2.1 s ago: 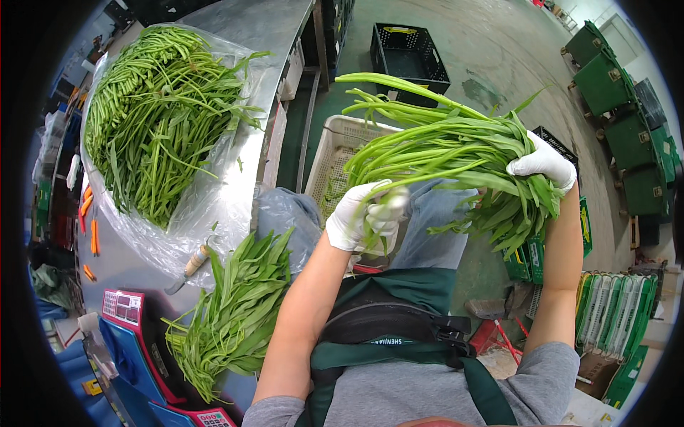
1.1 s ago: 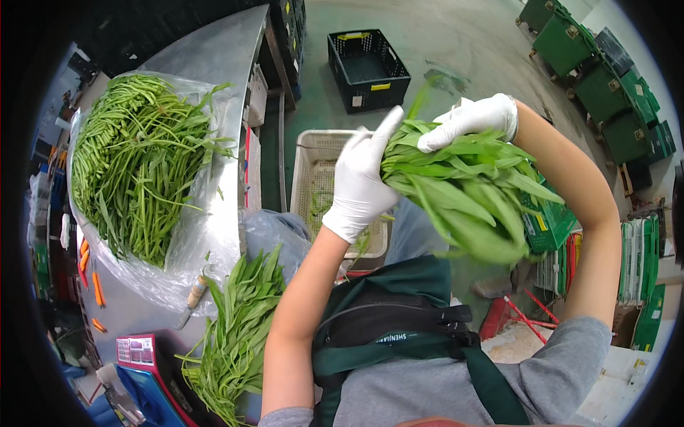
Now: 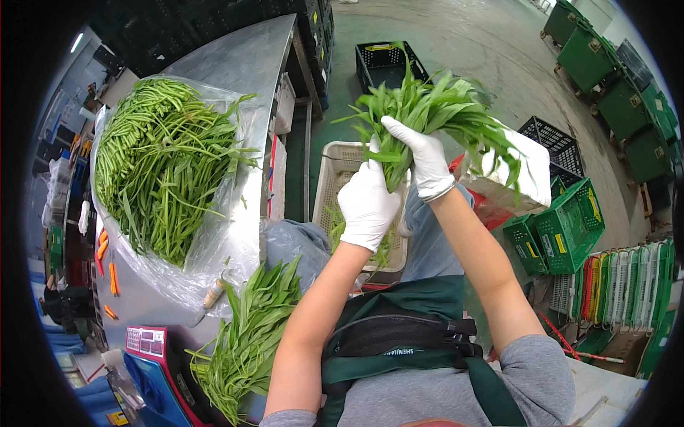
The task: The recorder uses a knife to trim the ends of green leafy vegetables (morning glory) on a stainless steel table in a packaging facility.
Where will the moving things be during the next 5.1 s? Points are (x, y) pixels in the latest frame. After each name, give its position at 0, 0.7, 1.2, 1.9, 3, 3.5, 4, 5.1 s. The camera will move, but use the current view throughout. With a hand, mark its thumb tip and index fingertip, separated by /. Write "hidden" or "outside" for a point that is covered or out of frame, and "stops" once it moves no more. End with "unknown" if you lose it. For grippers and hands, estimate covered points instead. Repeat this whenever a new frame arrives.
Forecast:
bunch of morning glory: (411, 123) (394, 86) (408, 97) (442, 76) (427, 97) (459, 93) (452, 101) (442, 114)
left hand: (395, 187)/(371, 145) (327, 178)/(343, 168) (320, 175)/(332, 172) (365, 176)/(358, 161) (343, 176)/(353, 177) (335, 177)/(342, 190) (400, 170)/(394, 167) (371, 178)/(366, 166)
right hand: (391, 125)/(387, 118) (422, 14)/(398, 10) (463, 22)/(443, 21) (471, 21)/(452, 20) (480, 37)/(466, 33) (514, 42)/(495, 35) (499, 49)/(484, 43) (497, 65)/(475, 56)

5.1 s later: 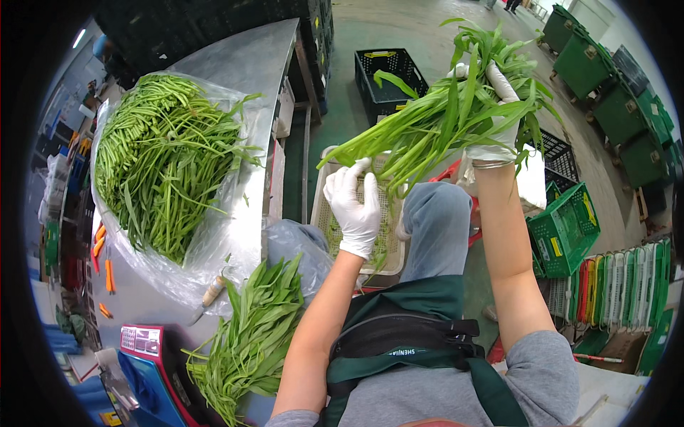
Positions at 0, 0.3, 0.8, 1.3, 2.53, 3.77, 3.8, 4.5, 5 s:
bunch of morning glory: (444, 115) (449, 119) (464, 124) (463, 137) (470, 181) (475, 166) (474, 166) (462, 162) (455, 167)
left hand: (374, 177)/(369, 165) (394, 183)/(386, 178) (375, 202)/(367, 196) (382, 191)/(388, 185) (388, 198)/(388, 202) (356, 198)/(358, 198) (357, 199)/(356, 198) (341, 182)/(355, 180) (372, 188)/(371, 195)
right hand: (495, 69)/(475, 61) (493, 75)/(472, 71) (527, 81)/(507, 76) (542, 106)/(518, 93) (544, 157)/(536, 144) (544, 147)/(525, 131) (545, 145)/(527, 129) (539, 138)/(526, 130) (534, 140)/(521, 132)

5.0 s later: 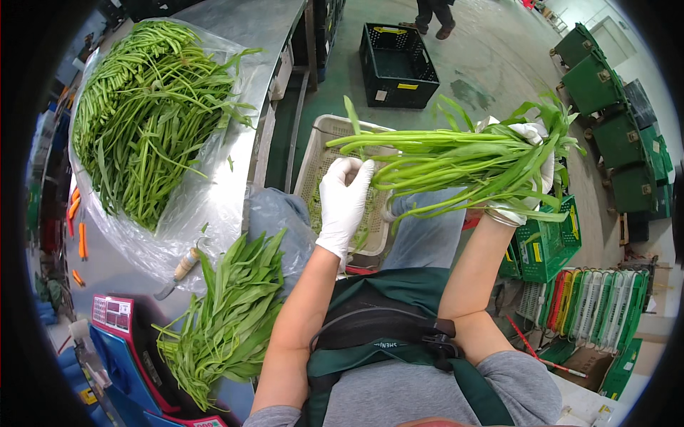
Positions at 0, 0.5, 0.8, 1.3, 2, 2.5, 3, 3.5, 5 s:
bunch of morning glory: (470, 160) (476, 162) (476, 164) (479, 165) (486, 154) (477, 151) (470, 147) (442, 125) (479, 121)
left hand: (373, 167)/(371, 175) (384, 178)/(383, 174) (397, 180)/(403, 185) (410, 184)/(413, 194) (395, 185)/(382, 190) (392, 173)/(382, 183) (383, 177)/(374, 184) (386, 171)/(401, 170) (355, 179)/(352, 171)
right hand: (556, 151)/(547, 140) (562, 152)/(553, 142) (559, 151)/(550, 141) (560, 148)/(552, 143) (568, 150)/(555, 128) (551, 143)/(542, 124) (531, 134)/(518, 116) (483, 88)/(473, 81) (532, 93)/(522, 84)

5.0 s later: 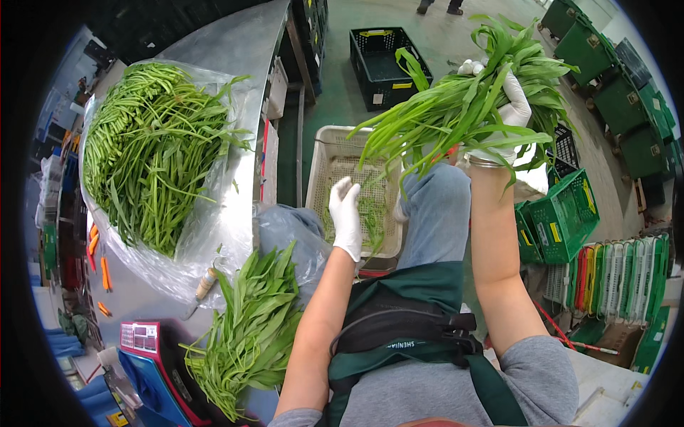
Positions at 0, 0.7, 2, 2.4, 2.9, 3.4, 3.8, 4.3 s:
bunch of morning glory: (460, 109) (450, 118) (459, 72) (483, 60) (480, 71) (472, 87) (475, 109) (499, 155)
left hand: (357, 184)/(353, 178) (381, 177)/(383, 179) (346, 161)/(348, 198) (334, 135)/(351, 133) (386, 145)/(404, 157) (407, 151)/(392, 108) (365, 147)/(366, 157) (380, 159)/(405, 161)
right hand: (508, 69)/(495, 63) (500, 69)/(481, 64) outside outside outside (513, 8)/outside (520, 31)/(461, 4) (573, 37)/(556, 24)

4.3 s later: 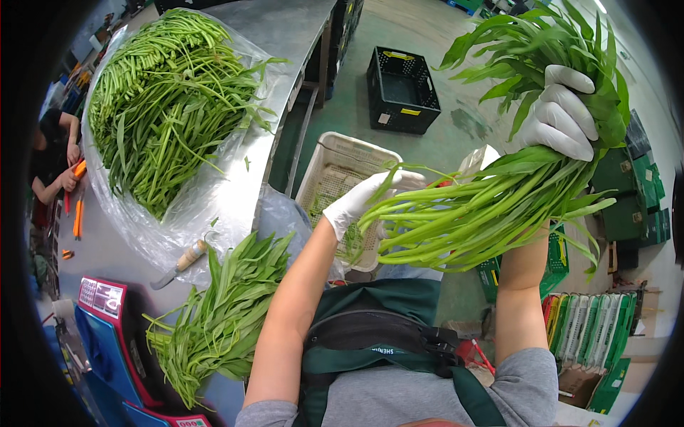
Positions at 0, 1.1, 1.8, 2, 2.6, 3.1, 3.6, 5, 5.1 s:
bunch of morning glory: (518, 187) (506, 189) (500, 186) (523, 195) (504, 188) (491, 189) (473, 192) (477, 121) (468, 109)
left hand: (396, 172)/(414, 180) (446, 203)/(450, 195) (409, 165)/(409, 168) (381, 169)/(379, 173) (437, 191)/(443, 188) (394, 171)/(390, 175) (378, 164)/(377, 164) (391, 190)/(399, 194) (396, 194)/(404, 188)
right hand: (593, 115)/(585, 104) (564, 114)/(557, 107) (569, 111)/(567, 107) (589, 119)/(589, 116) (562, 112)/(556, 114) (550, 120)/(540, 116) (539, 148)/(518, 116) (538, 88)/(522, 73) (536, 83)/(523, 73)

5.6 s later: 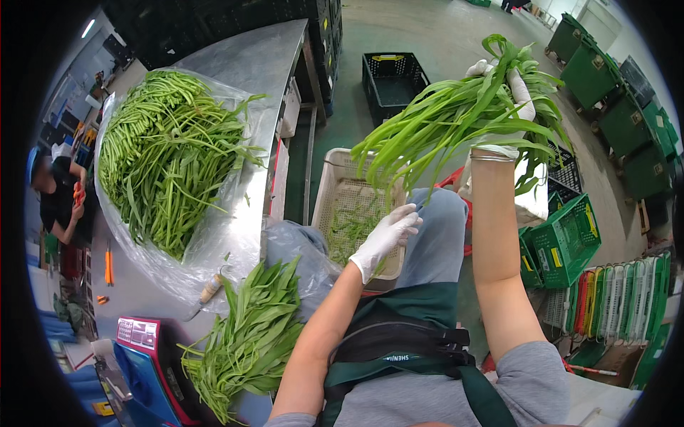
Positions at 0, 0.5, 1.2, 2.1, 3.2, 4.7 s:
bunch of morning glory: (460, 112) (440, 132) (435, 135) (399, 141) (367, 134) (392, 168)
left hand: (411, 213)/(413, 204) (368, 166)/(357, 147) (319, 183)/(310, 178) (385, 231)/(421, 203) (392, 216)/(374, 194) (388, 236)/(387, 211)
right hand: (516, 72)/(501, 67) (484, 79)/(468, 78) (479, 73)/(463, 73) (423, 66)/(385, 76) (378, 184)/(397, 182) (391, 199)/(381, 189)

